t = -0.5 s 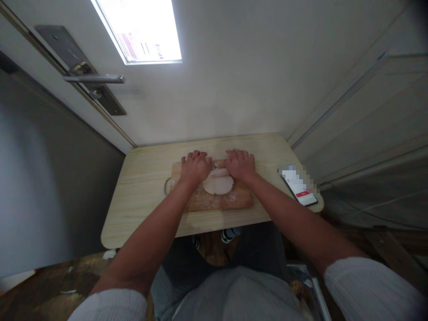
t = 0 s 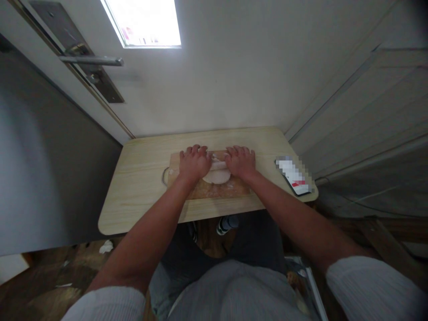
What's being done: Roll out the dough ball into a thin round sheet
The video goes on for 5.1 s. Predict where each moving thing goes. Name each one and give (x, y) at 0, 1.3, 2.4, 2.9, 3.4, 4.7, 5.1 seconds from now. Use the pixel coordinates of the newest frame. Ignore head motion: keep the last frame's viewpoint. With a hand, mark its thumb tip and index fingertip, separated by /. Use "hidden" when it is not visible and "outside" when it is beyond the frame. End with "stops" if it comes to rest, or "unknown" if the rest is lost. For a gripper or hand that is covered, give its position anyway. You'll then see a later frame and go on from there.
wooden rolling pin: (218, 166) (220, 170) (221, 176) (222, 179) (221, 174) (219, 163) (218, 161)
left hand: (211, 154)/(207, 150) (212, 164)/(208, 154) (215, 175)/(210, 162) (215, 183)/(211, 167) (215, 170)/(210, 157) (212, 151)/(208, 144) (210, 146)/(208, 142)
right hand: (227, 155)/(228, 150) (229, 164)/(232, 155) (228, 168)/(232, 155) (230, 175)/(235, 160) (228, 165)/(231, 154) (224, 148)/(228, 139) (222, 144)/(227, 137)

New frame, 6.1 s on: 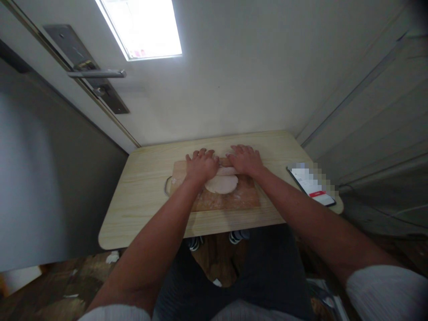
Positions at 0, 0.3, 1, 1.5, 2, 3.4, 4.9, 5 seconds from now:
wooden rolling pin: (225, 171) (226, 172) (226, 174) (226, 177) (228, 179) (230, 194) (227, 183) (227, 180)
left hand: (217, 157)/(214, 152) (218, 159)/(214, 154) (220, 165)/(215, 160) (219, 169)/(214, 163) (220, 172)/(214, 164) (222, 197)/(212, 177) (222, 176)/(214, 165) (221, 173)/(215, 163)
right hand: (229, 156)/(232, 148) (229, 157)/(233, 149) (231, 162)/(234, 153) (232, 165)/(235, 156) (234, 170)/(237, 158) (238, 190)/(243, 175) (232, 171)/(237, 163) (232, 168)/(236, 160)

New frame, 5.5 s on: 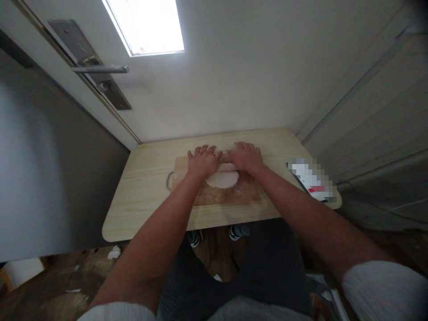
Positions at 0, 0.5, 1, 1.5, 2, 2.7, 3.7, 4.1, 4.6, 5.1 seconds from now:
wooden rolling pin: (225, 167) (225, 165) (227, 174) (230, 188) (228, 179) (225, 172) (206, 178) (211, 181) (208, 178) (207, 178)
left hand: (221, 153)/(216, 148) (219, 150)/(215, 146) (222, 167)/(217, 157) (226, 193)/(214, 174) (224, 174)/(215, 161) (220, 168)/(215, 159) (194, 182)/(194, 174) (204, 192)/(202, 179) (199, 187)/(197, 175) (197, 185)/(194, 175)
right hand: (229, 151)/(235, 145) (228, 150)/(234, 144) (234, 163)/(238, 155) (238, 186)/(243, 171) (233, 168)/(237, 159) (231, 158)/(234, 150) (209, 153)/(211, 145) (220, 161)/(220, 153) (212, 157)/(213, 148) (213, 159)/(214, 150)

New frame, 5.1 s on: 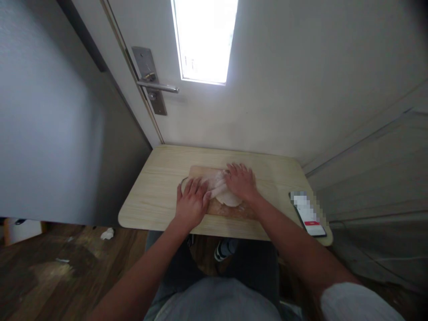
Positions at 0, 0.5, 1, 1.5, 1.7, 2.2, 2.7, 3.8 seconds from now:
wooden rolling pin: (218, 190) (218, 191) (212, 188) (223, 196) (227, 199) (225, 192) (220, 185) (228, 202)
left hand: (209, 195)/(208, 184) (210, 197)/(209, 186) (203, 187)/(202, 179) (217, 206)/(215, 193) (219, 212)/(217, 195) (218, 199)/(215, 186) (214, 181)/(210, 173) (213, 206)/(215, 197)
right hand: (226, 174)/(228, 166) (227, 175)/(228, 167) (218, 167)/(221, 159) (233, 185)/(234, 175) (240, 198)/(242, 183) (235, 186)/(238, 176) (227, 171)/(231, 164) (239, 213)/(243, 199)

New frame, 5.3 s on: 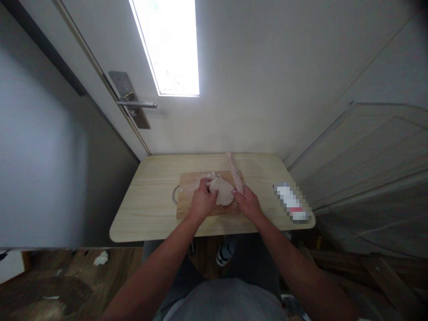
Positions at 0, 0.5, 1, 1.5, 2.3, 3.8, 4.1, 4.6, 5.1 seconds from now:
wooden rolling pin: (235, 175) (237, 175) (234, 179) (223, 179) (212, 184) (226, 183) (227, 180) (227, 183) (229, 189)
left hand: (215, 191)/(212, 181) (215, 202)/(221, 197) (212, 207)/(215, 198) (191, 205)/(187, 195) (200, 192)/(200, 185) (216, 168)/(216, 164) (216, 164)/(216, 162) (216, 171)/(216, 165) (219, 180)/(217, 173)
right hand: (234, 191)/(235, 191) (234, 191)/(235, 192) (233, 193)/(236, 194) (227, 193)/(230, 194) (218, 180)/(220, 178) (243, 173)/(242, 171) (242, 169)/(241, 167) (244, 176)/(243, 172) (245, 186)/(244, 180)

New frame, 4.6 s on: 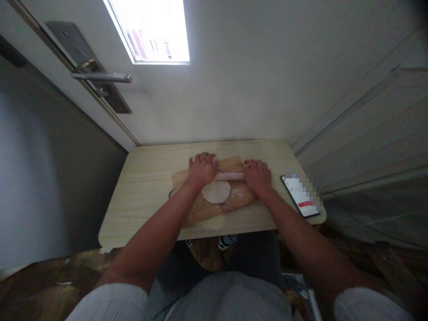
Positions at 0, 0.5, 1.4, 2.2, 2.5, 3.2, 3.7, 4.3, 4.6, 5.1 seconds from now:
wooden rolling pin: (229, 177) (231, 184) (229, 173) (231, 184) (231, 187) (234, 193) (244, 184) (227, 188) (229, 188) (228, 182)
left hand: (216, 163)/(215, 156) (219, 175)/(217, 166) (218, 155)/(215, 150) (218, 174)/(216, 167) (217, 179)/(217, 173) (209, 181)/(212, 181) (203, 175)/(205, 173) (190, 176)/(191, 172) (212, 165)/(212, 162) (213, 157)/(211, 159)
right hand: (247, 167)/(246, 163) (250, 180)/(248, 172) (245, 163)/(246, 155) (247, 186)/(247, 176) (243, 195)/(246, 188) (248, 203)/(250, 196) (257, 198)/(260, 193) (241, 199)/(245, 192) (245, 195)/(246, 185) (242, 177)/(245, 171)

